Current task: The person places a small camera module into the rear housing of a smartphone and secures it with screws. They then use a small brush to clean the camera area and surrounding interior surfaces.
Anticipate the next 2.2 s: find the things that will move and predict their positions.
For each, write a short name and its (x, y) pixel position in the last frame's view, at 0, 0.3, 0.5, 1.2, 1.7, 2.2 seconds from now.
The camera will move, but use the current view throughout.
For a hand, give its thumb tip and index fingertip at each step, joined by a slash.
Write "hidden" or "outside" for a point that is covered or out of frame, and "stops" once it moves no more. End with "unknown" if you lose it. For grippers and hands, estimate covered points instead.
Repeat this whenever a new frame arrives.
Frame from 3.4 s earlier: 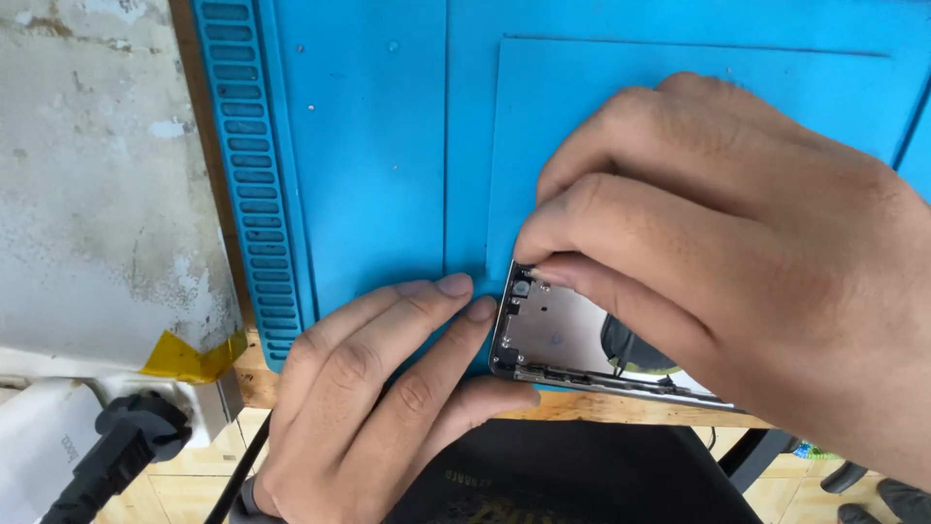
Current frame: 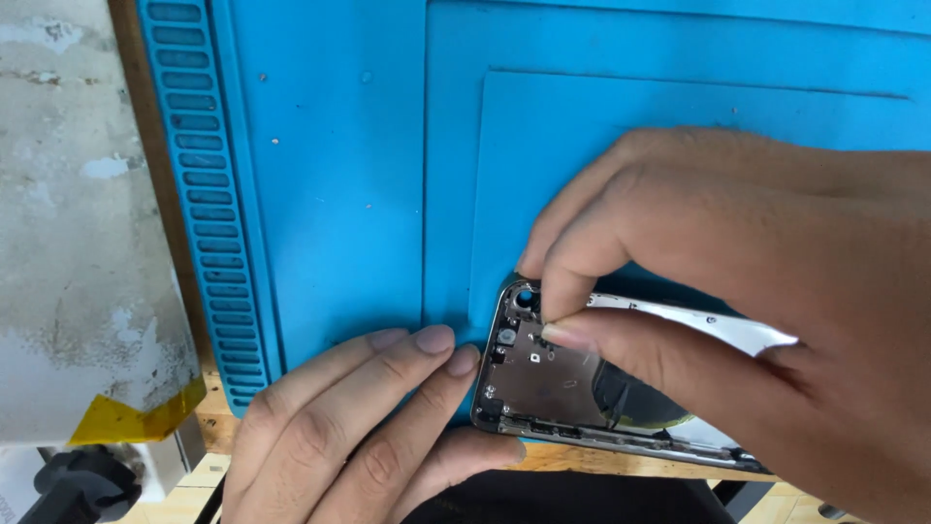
silver smartphone rear housing: (647, 381) (636, 378) (646, 382) outside (548, 440) (633, 475)
left hand: (520, 449)/(472, 358) (519, 453)/(474, 358) (520, 459)/(470, 379) outside (482, 520)/(372, 346) outside/(489, 497)

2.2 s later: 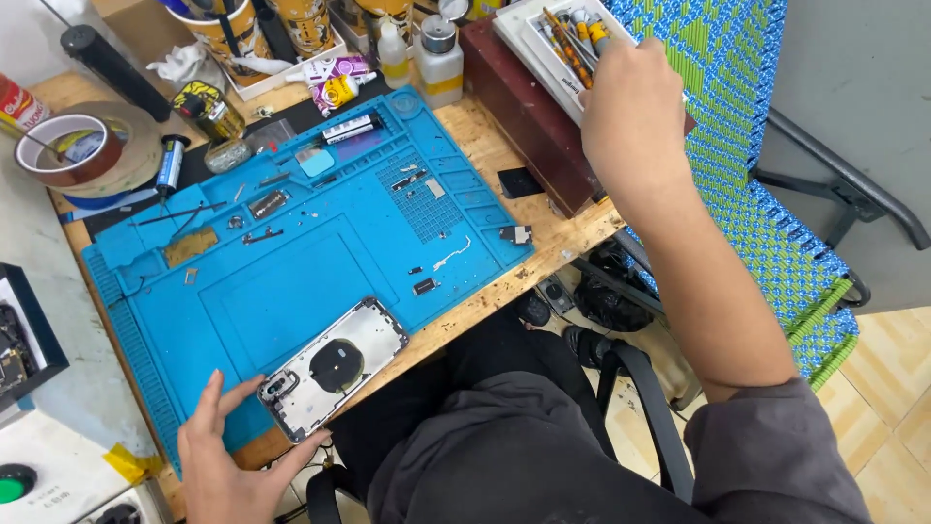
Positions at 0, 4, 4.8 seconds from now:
silver smartphone rear housing: (333, 370) (287, 381) (288, 382)
orange and black precision tool: (572, 57) (241, 354) (276, 371)
left hand: (322, 436)/(214, 360) (234, 435)/(178, 408) (231, 434)/(183, 414)
right hand: (590, 99)/(609, 78) (275, 396)/(237, 381) (280, 384)/(269, 397)

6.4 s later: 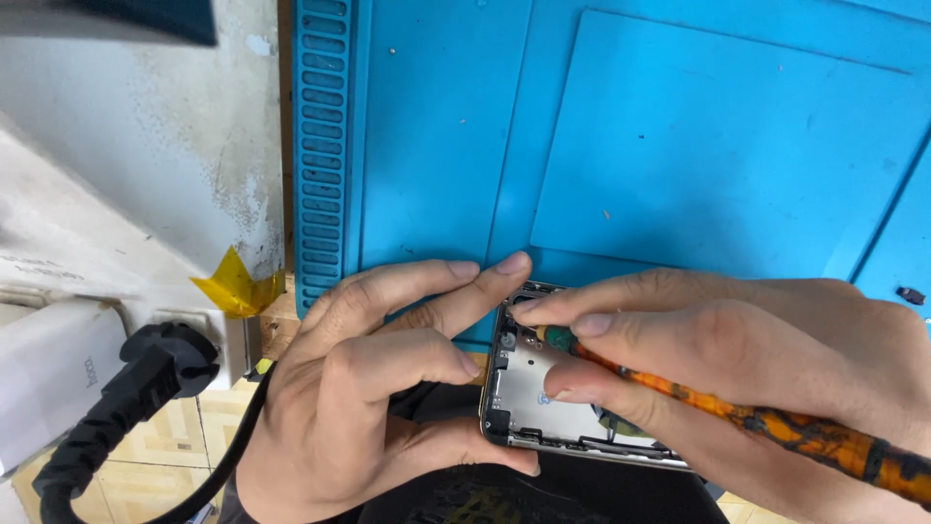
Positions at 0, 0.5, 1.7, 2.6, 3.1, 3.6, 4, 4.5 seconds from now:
silver smartphone rear housing: (652, 386) (644, 386) (697, 429) (686, 408) (693, 412) (691, 407) (684, 404) (675, 398)
orange and black precision tool: (735, 413) (730, 406) outside (510, 463) (514, 456) stops
left hand: (535, 464)/(457, 360) (529, 457)/(455, 366) (534, 508)/(450, 386) (523, 488)/(453, 422) (520, 494)/(458, 433) (519, 503)/(437, 445) (515, 508)/(430, 444) (510, 496)/(416, 446)
right hand: (560, 377)/(547, 310) (573, 371)/(542, 320) outside (506, 516)/(505, 457) outside/(501, 463) outside/(499, 467) (515, 495)/(507, 457) (504, 519)/(525, 459)

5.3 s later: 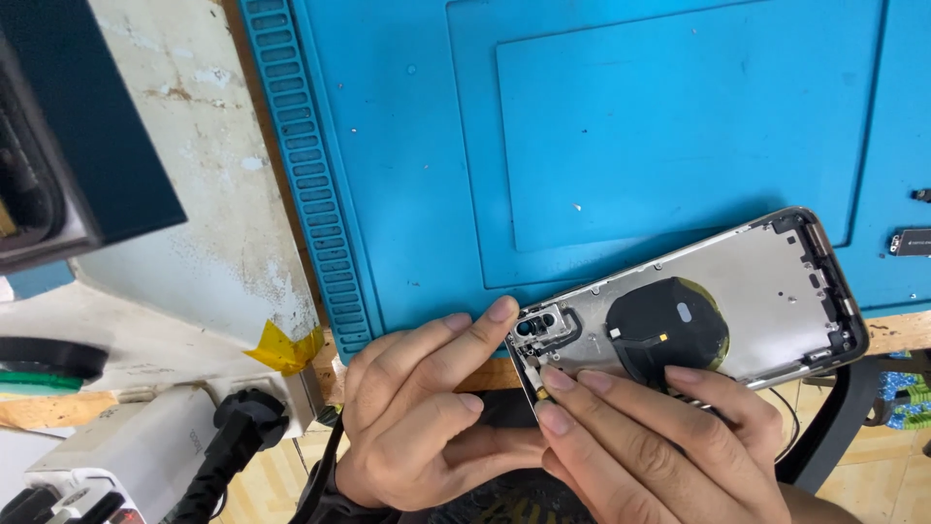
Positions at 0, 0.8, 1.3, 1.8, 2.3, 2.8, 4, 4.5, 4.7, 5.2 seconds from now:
silver smartphone rear housing: (684, 327) (680, 322) (681, 320) (681, 321) (683, 322) (678, 320) stops
orange and black precision tool: (547, 399) (550, 400) (552, 400) (544, 399) hidden hidden hidden (624, 481) (625, 481) hidden
left hand: (558, 452)/(457, 424) (562, 432)/(457, 431) (554, 442)/(457, 430) (562, 443)/(452, 442) (574, 433)/(452, 444) (569, 431)/(458, 434) (568, 425)/(455, 432) (567, 430)/(444, 433) (567, 429)/(445, 431) (571, 423)/(450, 439)
right hand: (550, 441)/(545, 412) (566, 498)/(529, 414) (545, 430)/(556, 403) (527, 419)/(546, 404) (596, 450)/(528, 406) (562, 425)/(533, 407) (564, 410)/(527, 405) (561, 413)/(537, 394) (560, 412)/(540, 391) (547, 410)/(545, 395)

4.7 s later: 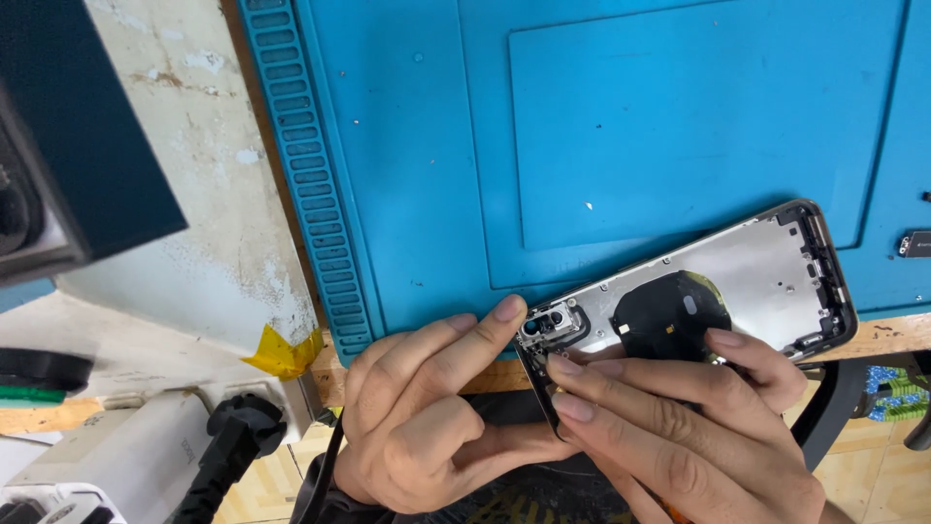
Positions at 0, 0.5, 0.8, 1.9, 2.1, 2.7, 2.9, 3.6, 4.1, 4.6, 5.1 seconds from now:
silver smartphone rear housing: (685, 320) (690, 324) (700, 325) (715, 329) stops
orange and black precision tool: (643, 492) hidden hidden (567, 416) (563, 415) hidden hidden hidden hidden hidden hidden
left hand: (579, 437)/(454, 438) (584, 431)/(460, 447) (575, 443)/(462, 449) (579, 447)/(469, 448) (577, 452)/(474, 447) (579, 450)/(486, 442) (584, 449)/(487, 443) (583, 448)/(488, 441) (592, 449)/(485, 448) (593, 452)/(484, 454) (581, 450)/(489, 441)
right hand: (574, 420)/(555, 399) (560, 418)/(559, 403) (562, 431)/(545, 408) (577, 481)/(551, 426) (570, 467)/(552, 428) (580, 499)/(551, 430) (590, 520)/(552, 429) (578, 497)/(551, 433) (589, 494)/(565, 433) (602, 523)/(560, 437) (585, 506)/(555, 446)

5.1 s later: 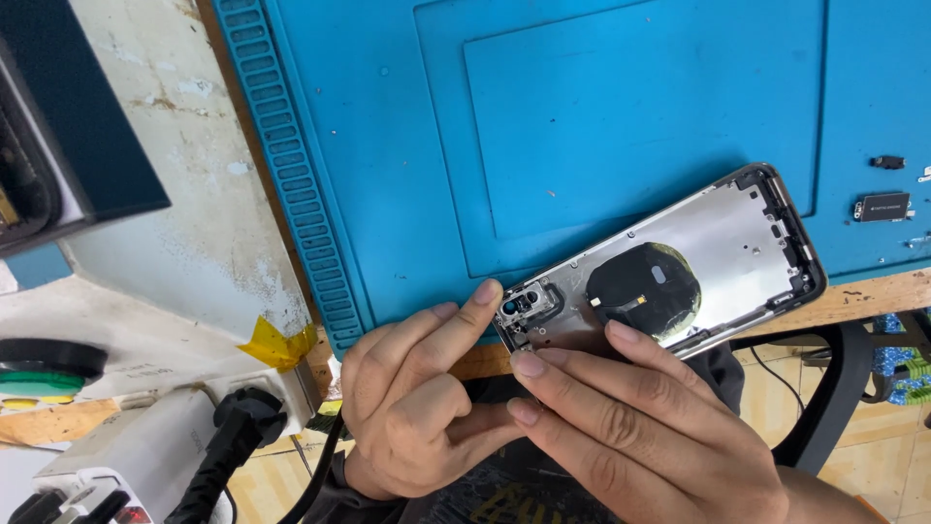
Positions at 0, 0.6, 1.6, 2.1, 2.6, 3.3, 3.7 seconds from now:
silver smartphone rear housing: (659, 288) (657, 300) (457, 349) (464, 337) (466, 341) (453, 342) (471, 339)
orange and black precision tool: hidden (685, 487) (534, 401) (482, 463) (487, 478) (522, 422) (513, 315)
left hand: (539, 410)/(457, 410) (556, 411)/(447, 414) (461, 378)/(372, 353) (461, 375)/(389, 358) (464, 386)/(376, 324) (459, 384)/(372, 383) (470, 382)/(390, 368)
right hand: (544, 460)/(515, 407) (653, 502)/(631, 414) (462, 362)/(452, 343) (437, 391)/(417, 365) (438, 392)/(415, 366) (447, 363)/(431, 344) (460, 326)/(433, 306)

